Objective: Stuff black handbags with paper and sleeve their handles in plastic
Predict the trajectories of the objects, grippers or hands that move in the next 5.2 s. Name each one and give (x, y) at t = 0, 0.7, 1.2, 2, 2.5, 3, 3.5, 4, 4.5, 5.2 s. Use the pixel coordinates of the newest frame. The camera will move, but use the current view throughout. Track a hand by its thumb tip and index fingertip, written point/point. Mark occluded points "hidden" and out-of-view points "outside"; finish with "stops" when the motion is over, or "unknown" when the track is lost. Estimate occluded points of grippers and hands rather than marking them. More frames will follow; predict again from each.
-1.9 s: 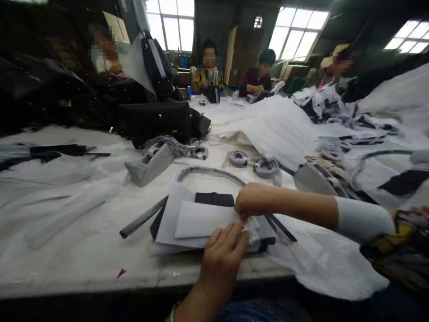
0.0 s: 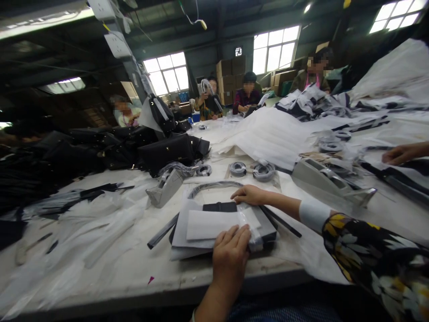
black handbag with white padding: (221, 228) (209, 218) (207, 213) (215, 210) (213, 207) (212, 207) (211, 204) (207, 199) (202, 198) (197, 191)
long white paper strip: hidden hidden hidden (272, 205) (272, 205) (272, 205) (272, 205) (259, 201) (238, 212) (233, 222)
left hand: (241, 244)/(251, 232) (203, 241)/(212, 215) (202, 233)/(207, 216) (201, 239)/(204, 222) (198, 234)/(196, 217) (198, 233)/(196, 218) (197, 234)/(195, 218) (196, 233)/(189, 218) (190, 232)/(179, 217) (187, 221)/(175, 205)
right hand: (234, 199)/(231, 199) (265, 203)/(250, 193) (227, 223)/(225, 220) (249, 243)/(241, 232) (302, 230)/(298, 232) (297, 221)/(293, 222) (292, 191)/(289, 190) (258, 196)/(258, 194) (238, 230)/(232, 216) (242, 237)/(236, 225)

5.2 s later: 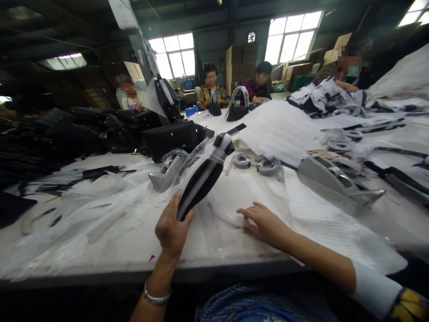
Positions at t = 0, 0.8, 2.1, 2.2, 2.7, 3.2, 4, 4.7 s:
black handbag with white padding: (201, 179) (237, 189) (237, 213) (237, 213) (243, 203) (246, 208) (235, 212) (240, 215)
long white paper strip: (235, 212) (249, 252) (210, 195) (207, 188) (231, 235) (239, 248) (224, 227) (232, 233)
left hand: (189, 206)/(179, 191) (212, 216)/(218, 201) (231, 237)/(240, 227) (231, 237)/(240, 227) (232, 237)/(233, 227) (227, 239)/(227, 225) (226, 237)/(232, 223) (223, 239)/(232, 224)
right hand: (242, 226)/(237, 215) (231, 248)/(222, 234) (198, 173)/(201, 172) (196, 168)/(199, 168) (230, 226)/(219, 228) (242, 233)/(229, 237) unknown

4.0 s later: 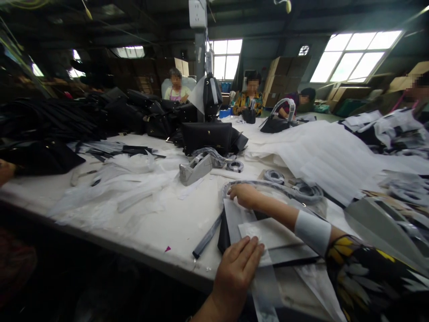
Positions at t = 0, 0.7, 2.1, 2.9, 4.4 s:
black handbag with white padding: (268, 234) (271, 239) (284, 233) (285, 239) (278, 242)
long white paper strip: (251, 246) (257, 255) (267, 285) (265, 294) (253, 241)

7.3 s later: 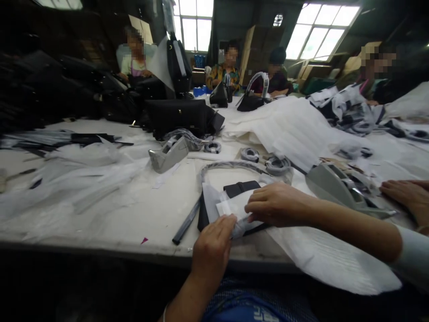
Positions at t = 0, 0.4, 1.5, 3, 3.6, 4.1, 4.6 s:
black handbag with white padding: (238, 206) (242, 212) (244, 207) (245, 205) (231, 190) (229, 189) (236, 204)
long white paper strip: (229, 215) (231, 219) (228, 214) (225, 214) (216, 204) (214, 203) (220, 220)
coiled strap in plastic: (249, 155) (249, 155) (249, 155) (249, 155) (252, 154) (254, 146) (253, 175)
left hand: (221, 235)/(237, 218) (224, 231)/(235, 220) (226, 231)/(237, 225) (204, 195)/(190, 184) (187, 189)/(176, 159) (165, 148)/(187, 155) (214, 141)/(215, 158)
right hand: (249, 217)/(252, 216) (231, 209)/(234, 206) (218, 184)/(219, 183) (271, 172)/(272, 167) (266, 158)/(257, 154) (258, 142)/(258, 151) (274, 195)/(263, 184)

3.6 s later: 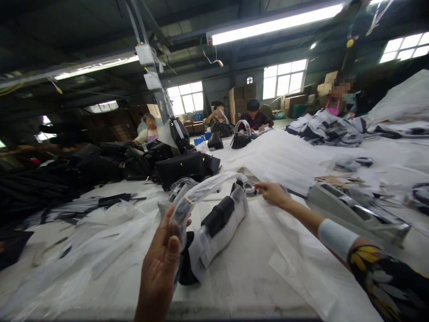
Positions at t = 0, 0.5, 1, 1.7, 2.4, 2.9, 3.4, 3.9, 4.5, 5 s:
black handbag with white padding: (214, 231) (212, 231) (213, 243) (217, 258) (221, 253) (211, 239) (206, 219) (202, 235) (209, 270) (205, 278)
long white paper strip: (203, 246) (201, 245) (201, 259) (208, 271) (213, 265) (198, 259) (194, 236) (192, 256) (199, 287) (197, 294)
coiled strap in plastic: (249, 188) (248, 180) (246, 211) (202, 202) (199, 205) (187, 207) (187, 214) (189, 209) (193, 220) (194, 223)
small cardboard strip: hidden hidden hidden hidden hidden hidden hidden (242, 179) (223, 221) (211, 218)
left hand: (176, 236)/(172, 212) (161, 209)/(180, 207) (189, 198)/(196, 208) (209, 195)/(204, 192) (208, 195)/(209, 196) (188, 193)/(187, 189) (184, 193)/(182, 192) (185, 195)/(187, 192) (204, 209)/(211, 208) (208, 219)/(212, 210)
right hand: (258, 190)/(251, 188) (246, 178)/(250, 185) (254, 229)/(249, 220) (212, 198)/(214, 196) (222, 193)/(212, 200) (252, 187)/(253, 187) (242, 188)/(244, 183) (246, 186)/(245, 193) (210, 215)/(210, 227) (210, 207)/(206, 221)

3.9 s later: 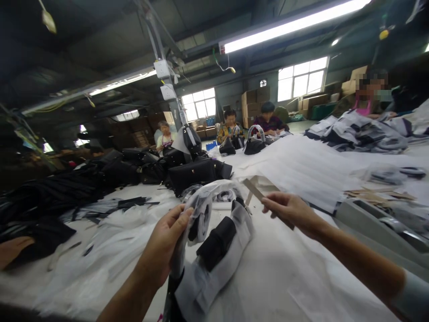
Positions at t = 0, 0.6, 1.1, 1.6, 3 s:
black handbag with white padding: (211, 255) (218, 302) (213, 311) (212, 306) outside
long white paper strip: (200, 279) outside outside outside outside
coiled strap in plastic: (198, 221) (206, 247) (206, 253) (204, 256) (210, 272)
small cardboard strip: (255, 191) (235, 243) (221, 238) (220, 232) (207, 239)
left hand: (195, 209)/(197, 204) (214, 230)/(221, 226) (218, 241)/(223, 228) (214, 237)/(192, 197) (210, 248)/(213, 251)
right hand: (260, 200)/(259, 207) (219, 235)/(220, 247) (220, 227)/(215, 241) (225, 230)/(216, 247) (227, 244)/(215, 236)

